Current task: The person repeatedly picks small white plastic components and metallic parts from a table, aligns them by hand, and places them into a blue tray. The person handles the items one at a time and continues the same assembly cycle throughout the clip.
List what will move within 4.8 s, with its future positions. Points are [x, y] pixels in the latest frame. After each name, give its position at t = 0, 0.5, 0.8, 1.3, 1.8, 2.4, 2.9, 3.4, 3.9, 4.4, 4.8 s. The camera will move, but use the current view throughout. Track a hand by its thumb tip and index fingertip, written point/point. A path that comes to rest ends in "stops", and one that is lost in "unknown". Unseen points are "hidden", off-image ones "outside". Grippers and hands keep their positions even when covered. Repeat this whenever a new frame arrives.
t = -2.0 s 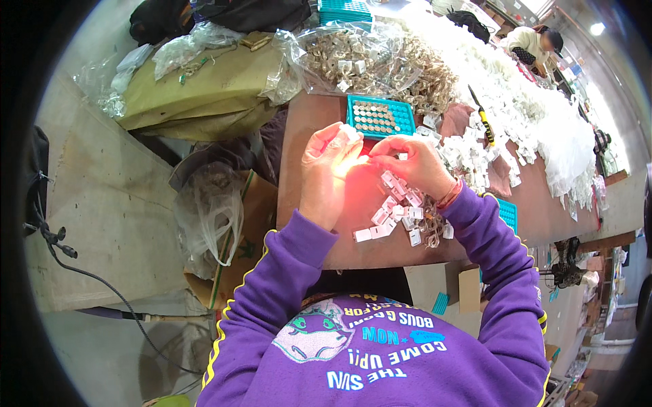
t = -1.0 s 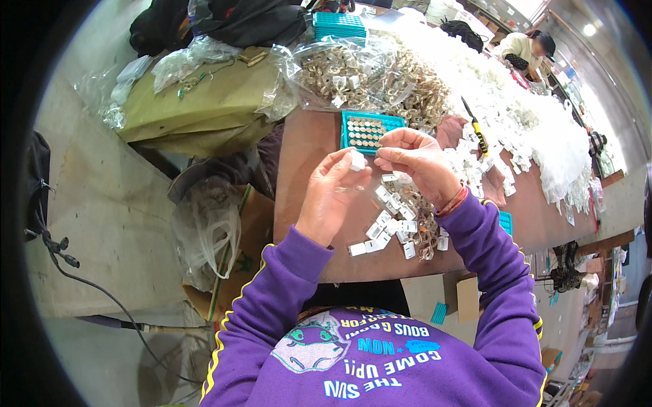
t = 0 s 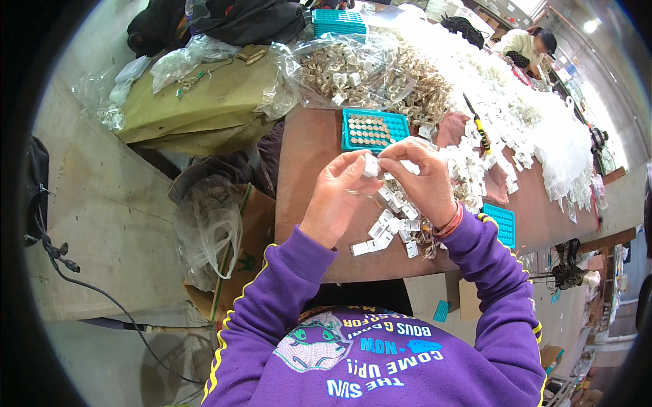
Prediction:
white plastic battery case with light wire: [371, 166] [373, 169] [373, 172] [432, 249] hidden hidden hidden hidden hidden hidden hidden
white hinged plastic battery case: hidden hidden hidden hidden hidden [432, 126] [379, 178] [376, 180] [332, 199] [351, 195] [366, 190]
coiled light wire with small circuit board: hidden hidden hidden hidden hidden hidden [459, 171] [423, 179] [387, 200] [387, 193] [396, 206]
left hand: [357, 160]/[367, 154] [361, 161]/[370, 158] [361, 163]/[371, 160] [418, 224]/[437, 220] [416, 135]/[415, 129] [433, 114]/[434, 110] [365, 165]/[366, 164] [401, 179]/[400, 163] [367, 189]/[367, 178] [371, 187]/[374, 178] [367, 197]/[372, 186]
right hand: [385, 162]/[384, 156] [385, 167]/[388, 164] [385, 169]/[388, 167] [464, 174]/[466, 169] [499, 198]/[498, 195] [536, 161]/[528, 153] [463, 172]/[463, 169] [429, 169]/[422, 166] [396, 199]/[391, 198] [393, 195]/[397, 182] [395, 190]/[386, 192]

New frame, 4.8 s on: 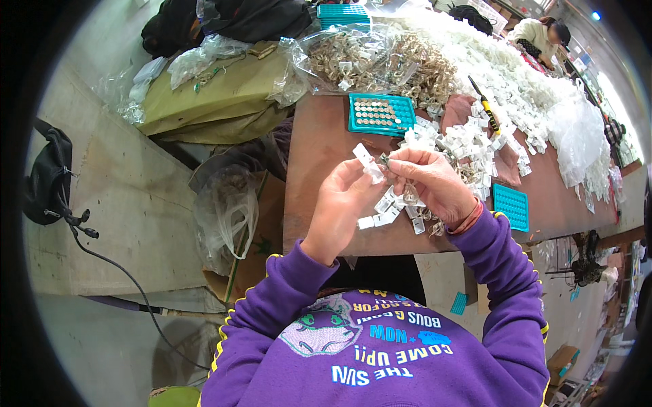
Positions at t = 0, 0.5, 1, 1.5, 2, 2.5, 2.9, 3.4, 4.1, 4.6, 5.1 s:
white hinged plastic battery case: [369, 164] [371, 161] [380, 168] [370, 164] [375, 151] [358, 130] [368, 134] [369, 134] [375, 131] stops
coiled light wire with small circuit board: [397, 178] [394, 193] [402, 212] [384, 192] [381, 185] hidden hidden hidden hidden hidden hidden
silver button cell battery: hidden hidden hidden hidden hidden hidden hidden hidden hidden [406, 128] [384, 131]
left hand: [369, 170]/[375, 161] [376, 180]/[370, 168] [378, 183]/[372, 175] [370, 180]/[361, 173] [365, 154]/[367, 154] [350, 132]/[353, 134] [359, 136]/[364, 137] [360, 136]/[365, 136] [367, 136]/[370, 134] stops
right hand: [395, 162]/[388, 165] [387, 183]/[386, 184] [390, 175]/[391, 184] [392, 188]/[391, 186] [390, 180]/[385, 176] [400, 123]/[403, 119] [409, 121]/[408, 119] [411, 124]/[411, 124] [408, 124]/[402, 116] [409, 126]/[406, 124] [395, 130]/[393, 124]

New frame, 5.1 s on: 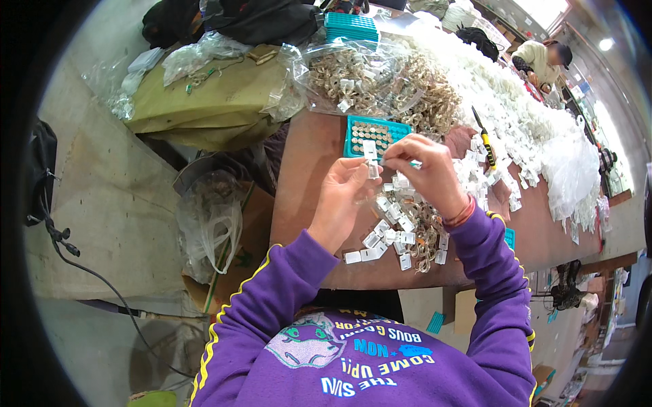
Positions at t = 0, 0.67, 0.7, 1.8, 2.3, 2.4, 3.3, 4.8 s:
white hinged plastic battery case: [371, 160] [377, 162] [377, 162] [365, 159] [367, 158] [367, 158] [371, 161] [373, 176]
silver button cell battery: hidden hidden hidden hidden [398, 149] [398, 149] [370, 167] hidden
right hand: [393, 162]/[392, 157] [384, 170]/[382, 162] [383, 170]/[382, 162] [405, 155]/[405, 156] [403, 151]/[403, 146] [401, 149]/[402, 145] [379, 174]/[380, 165] [380, 176]/[375, 163]

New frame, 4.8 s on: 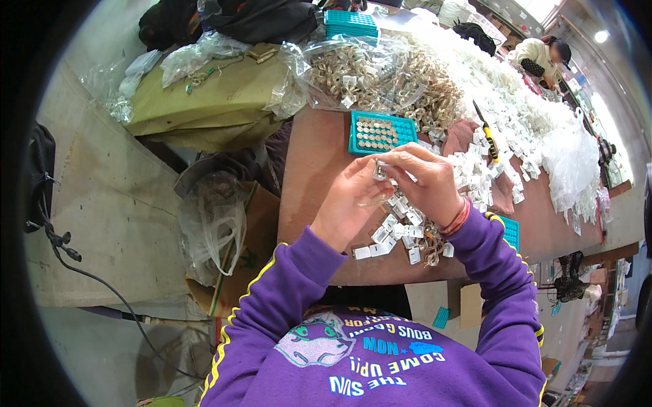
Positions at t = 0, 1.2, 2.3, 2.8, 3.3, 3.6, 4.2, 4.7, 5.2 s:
white hinged plastic battery case: [380, 170] [370, 166] [366, 159] [355, 160] [346, 156] [353, 161] [355, 164] [379, 173] [391, 176]
left hand: [366, 161]/[378, 157] [362, 163]/[364, 157] [355, 158]/[359, 150] [341, 156]/[346, 150] [337, 153]/[336, 146] [344, 160]/[343, 153] [347, 160]/[348, 156] [371, 167]/[377, 163] [386, 178]/[391, 173]
right hand: [387, 170]/[382, 157] [424, 189]/[425, 166] [524, 233]/[522, 223] [493, 217]/[492, 209] [384, 188]/[384, 187] [383, 194]/[387, 192] [383, 178]/[382, 174] [393, 172]/[388, 168] [400, 182]/[389, 169]

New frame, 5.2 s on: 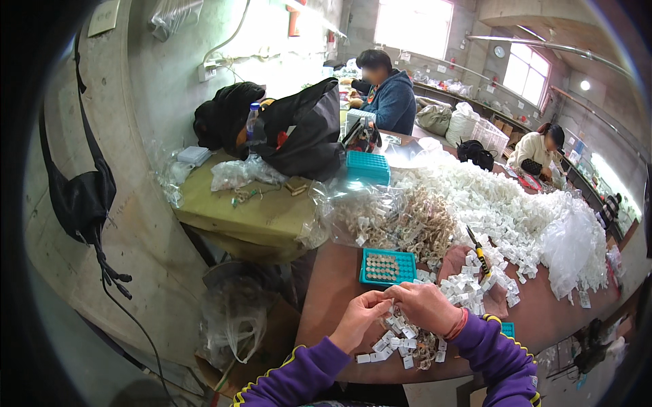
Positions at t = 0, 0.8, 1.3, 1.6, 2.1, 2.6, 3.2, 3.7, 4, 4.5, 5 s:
white hinged plastic battery case: hidden hidden hidden hidden [404, 301] [397, 296] [381, 302] [391, 294] [384, 293] [374, 294] [363, 310]
coiled light wire with small circuit board: hidden hidden hidden hidden hidden hidden [394, 305] [405, 298] [415, 290] [408, 297] [396, 315]
left hand: [387, 300]/[392, 297] [382, 296]/[389, 294] [385, 296]/[392, 293] [384, 296]/[392, 293] [390, 250]/[396, 220] [390, 300]/[398, 291] [385, 305]/[380, 292] [393, 295]/[392, 286] [382, 288]/[382, 279] [364, 298]/[369, 284] [386, 308]/[393, 300]
right hand: [397, 303]/[389, 294] [395, 301]/[398, 298] [397, 302]/[400, 300] [400, 302]/[401, 300] [461, 310]/[460, 305] [466, 307]/[464, 304] [400, 304]/[405, 304] [406, 296]/[410, 293] [418, 285]/[414, 288] [413, 287]/[407, 293] [397, 305]/[395, 310]

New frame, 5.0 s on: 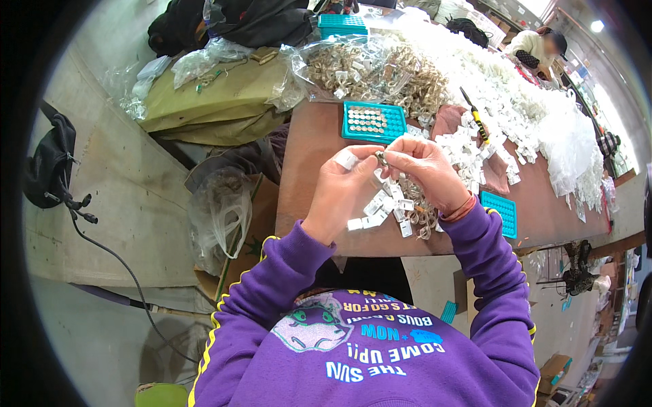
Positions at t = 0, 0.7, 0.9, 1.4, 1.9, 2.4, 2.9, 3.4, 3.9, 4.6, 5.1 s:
white hinged plastic battery case: [346, 160] [340, 165] [338, 166] [333, 164] [344, 164] [349, 168] [351, 169] [343, 164] [348, 172] [358, 163] [379, 175]
coiled light wire with small circuit board: [387, 168] [395, 178] [391, 179] [383, 181] [388, 176] [389, 172] [389, 173] [382, 162] [385, 169] [388, 199] [394, 219]
left hand: [374, 158]/[381, 151] [369, 163]/[372, 154] [367, 162]/[372, 153] [364, 157]/[370, 150] [371, 164]/[382, 162] [376, 168]/[386, 165] [379, 169]/[386, 168] [374, 159]/[372, 154] [356, 168]/[366, 159] [362, 178]/[355, 167] [372, 190]/[369, 177]
right hand: [387, 154]/[385, 162] [386, 158]/[378, 165] [387, 157]/[378, 162] [383, 174]/[379, 177] [395, 165]/[392, 154] [396, 172]/[394, 162] [395, 171]/[394, 163] [388, 170]/[390, 162] [387, 169]/[388, 160] [376, 177]/[372, 176] [378, 184]/[377, 183]

